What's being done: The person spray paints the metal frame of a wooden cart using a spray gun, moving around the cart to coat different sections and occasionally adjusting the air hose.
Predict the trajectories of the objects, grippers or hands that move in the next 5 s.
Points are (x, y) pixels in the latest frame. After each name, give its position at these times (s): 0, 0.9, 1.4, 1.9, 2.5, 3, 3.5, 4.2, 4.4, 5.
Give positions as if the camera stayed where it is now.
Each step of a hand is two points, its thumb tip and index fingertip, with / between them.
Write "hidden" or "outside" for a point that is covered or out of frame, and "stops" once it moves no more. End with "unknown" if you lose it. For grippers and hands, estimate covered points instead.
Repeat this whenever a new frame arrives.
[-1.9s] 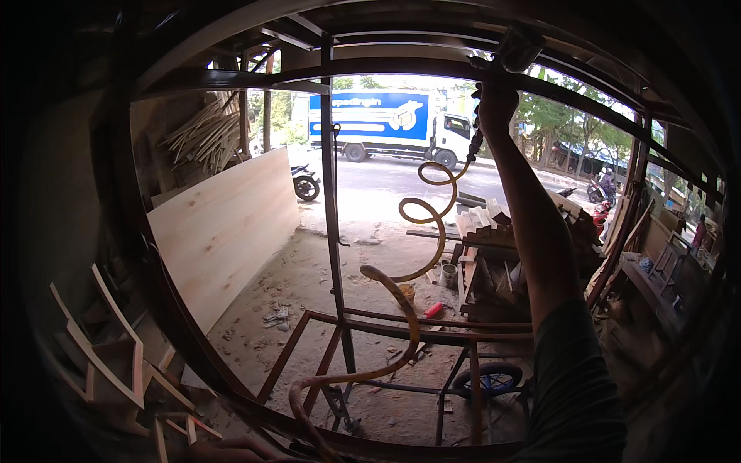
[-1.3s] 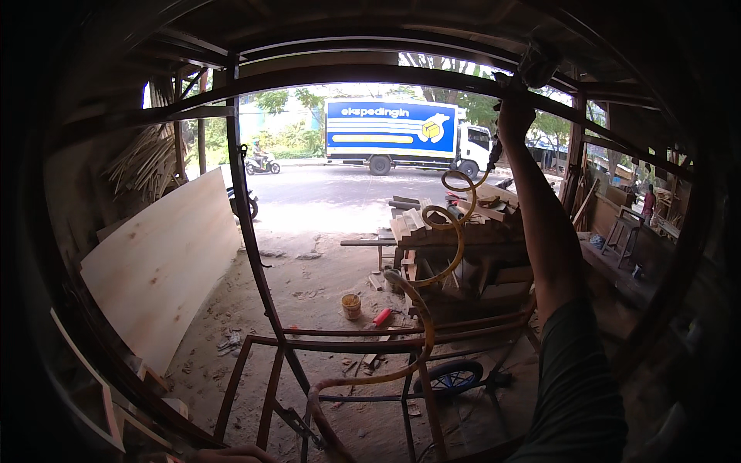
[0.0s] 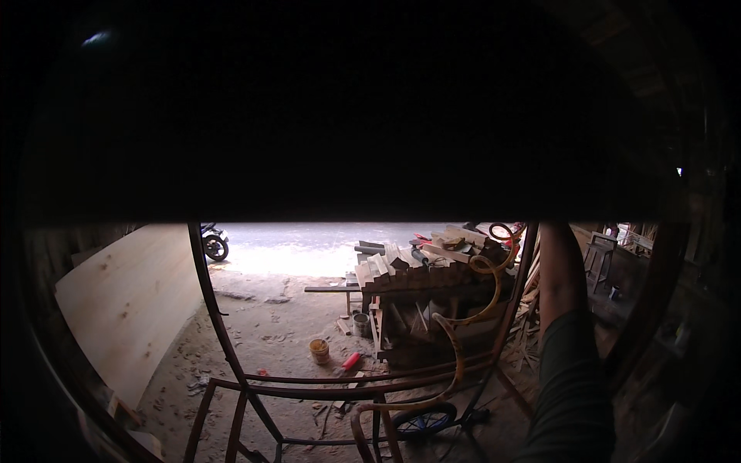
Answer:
spray gun with paint cup: hidden (479, 171) (392, 164) (309, 163) (242, 170) (254, 165) (348, 165) (471, 184) (497, 190) hidden
yellow coiled air hose: (461, 324) (401, 344) (293, 360) (207, 362) (156, 358) (161, 352) (227, 356) (365, 346) (394, 341) (451, 325)
right hand: (541, 140)/(549, 137) (477, 137)/(493, 125) (390, 129)/(397, 123) (304, 133)/(305, 135) (240, 134)/(239, 146) (251, 130)/(257, 128) (347, 129)/(355, 117) (475, 138)/(486, 125) (500, 136)/(510, 124) (538, 145)/(545, 140)

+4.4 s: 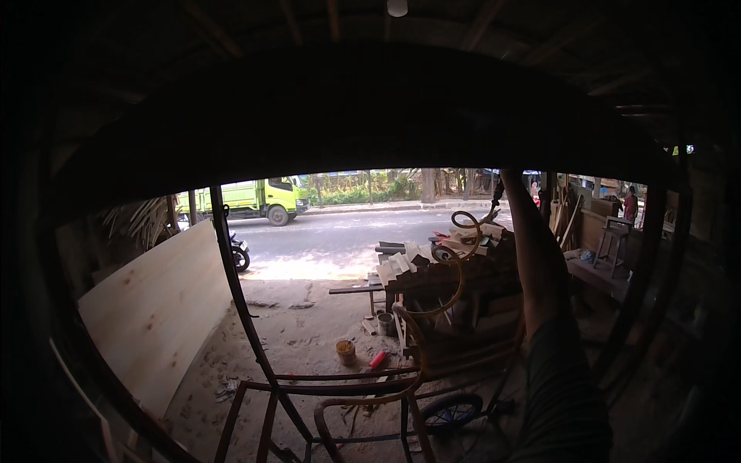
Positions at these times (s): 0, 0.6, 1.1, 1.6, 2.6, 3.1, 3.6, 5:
spray gun with paint cup: (500, 183) hidden hidden (420, 175) (268, 185) (351, 167) (467, 162) hidden
yellow coiled air hose: (419, 316) (467, 304) (443, 307) (346, 331) (213, 372) (263, 367) (375, 350) (466, 324)
right hand: (500, 133)/(508, 121) (536, 139)/(542, 134) (511, 136)/(517, 130) (416, 133)/(419, 123) (264, 165)/(260, 169) (346, 143)/(345, 145) (467, 137)/(472, 124) (534, 157)/(542, 155)

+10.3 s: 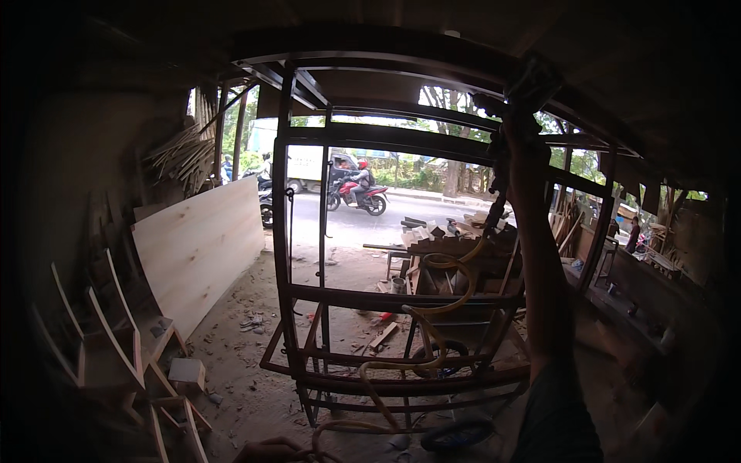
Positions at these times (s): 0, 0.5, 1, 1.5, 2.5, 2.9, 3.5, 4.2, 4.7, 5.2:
spray gun with paint cup: (518, 104) (385, 67) (264, 94) (278, 351) (388, 417) (406, 422) (383, 416) (308, 400) (242, 383) (205, 329)
yellow coiled air hose: (423, 318) (310, 332) (238, 342) (373, 450) outside outside outside outside (250, 447) (209, 382)
left hand: outside outside outside outside outside outside outside outside (219, 455)/outside (183, 393)/(182, 402)
right hand: (510, 119)/(503, 122) (376, 83)/(377, 97) (253, 122)/(254, 122) (294, 387)/(285, 369) (394, 446)/(388, 436) (408, 450)/(402, 437) (388, 449)/(385, 435) (314, 433)/(311, 419) (251, 410)/(247, 394) (210, 348)/(209, 338)

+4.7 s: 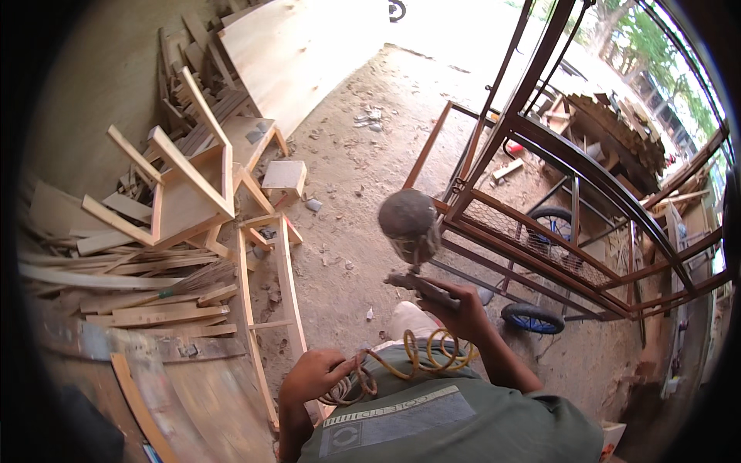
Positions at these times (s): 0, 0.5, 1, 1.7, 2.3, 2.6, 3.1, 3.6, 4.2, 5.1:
spray gun with paint cup: (415, 257) (349, 152) (360, 106) (375, 56) (417, 46) (438, 38) (447, 62) (505, 126) (563, 243) (567, 181)
yellow coiled air hose: (405, 359) (352, 244) (346, 170) (333, 91) (368, 62) (385, 51) (394, 49) (423, 71) (470, 120) (485, 110)
left hand: (355, 364)/(346, 368) (304, 264)/(299, 274) (308, 183)/(300, 194) (301, 96)/(297, 102) (345, 61)/(336, 65) (364, 52)/(355, 55) (389, 43)/(387, 44) (410, 52)/(411, 57) (433, 63)/(435, 70) (442, 65)/(442, 68)
right hand: (422, 305)/(421, 278) (357, 186)/(355, 168) (361, 129)/(362, 115) (363, 68)/(370, 63) (401, 52)/(408, 50) (420, 42)/(429, 41) (424, 59)/(433, 63) (487, 119)/(488, 126) (553, 230)/(555, 241) (557, 169)/(556, 180)

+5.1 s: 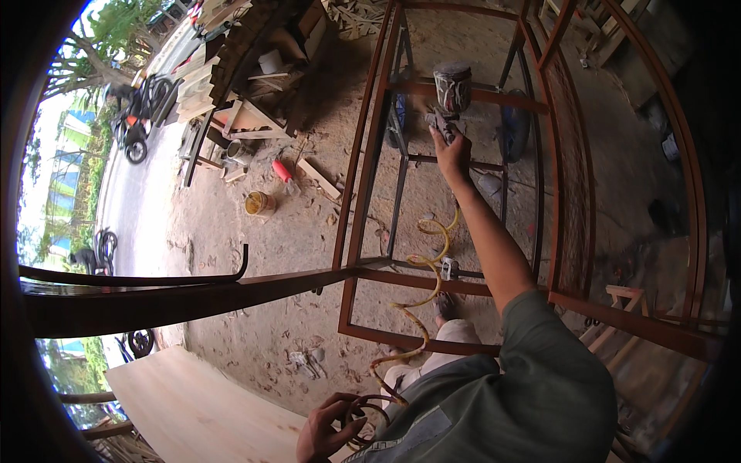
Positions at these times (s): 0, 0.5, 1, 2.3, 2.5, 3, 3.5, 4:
spray gun with paint cup: (449, 110) (431, 114) (423, 205) (397, 242) (402, 193) (413, 90) (418, 30) outside
yellow coiled air hose: (411, 307) (421, 315) (430, 358) (431, 364) (426, 351) (421, 293) (422, 212) (421, 156)
left hand: (364, 422)/(363, 413) (365, 422)/(361, 409) (364, 421)/(362, 409) (363, 423)/(363, 409) (362, 421)/(362, 407) (365, 410)/(362, 396) (369, 393)/(366, 386) (353, 378)/(352, 369)
right hand: (431, 128)/(441, 128) (421, 137)/(429, 132) (428, 237)/(429, 225) (420, 276)/(416, 257) (415, 230)/(415, 215) (412, 116)/(418, 111) (410, 46)/(419, 48) (408, 13)/(418, 13)

